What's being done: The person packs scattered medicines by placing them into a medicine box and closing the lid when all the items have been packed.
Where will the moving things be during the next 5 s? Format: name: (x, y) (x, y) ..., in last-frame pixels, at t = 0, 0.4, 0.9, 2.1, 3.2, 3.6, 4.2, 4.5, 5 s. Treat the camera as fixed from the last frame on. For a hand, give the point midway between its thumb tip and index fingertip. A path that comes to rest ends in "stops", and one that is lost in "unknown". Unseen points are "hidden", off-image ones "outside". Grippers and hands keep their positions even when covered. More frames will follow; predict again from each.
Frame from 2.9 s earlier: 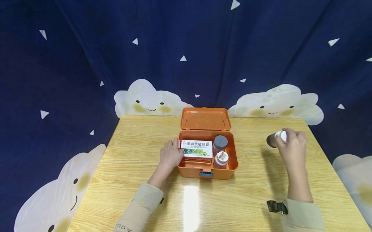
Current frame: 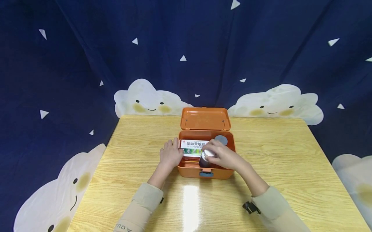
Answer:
right hand: (205, 154) (203, 158) (204, 163) (207, 166) (210, 138) (226, 118) (230, 115) (226, 119) (224, 122)

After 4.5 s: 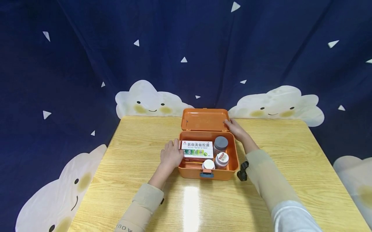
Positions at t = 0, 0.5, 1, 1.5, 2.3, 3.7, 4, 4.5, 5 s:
orange medicine box lid: (206, 120) (206, 120) (205, 120) (206, 118) (206, 112) (207, 110) (207, 112) (207, 115) (207, 119)
right hand: (226, 120) (225, 123) (225, 122) (226, 122) (228, 111) (236, 93) (233, 97) (234, 105) (236, 113)

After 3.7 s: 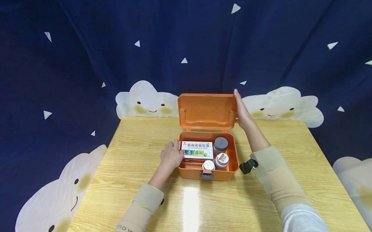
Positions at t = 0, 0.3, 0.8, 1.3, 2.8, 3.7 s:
orange medicine box lid: (208, 111) (207, 112) (207, 116) (207, 119) (209, 137) (208, 149)
left hand: (182, 146) (182, 146) (182, 146) (181, 143) (185, 135) (187, 152)
right hand: (236, 93) (233, 98) (235, 105) (236, 114) (235, 137) (233, 154)

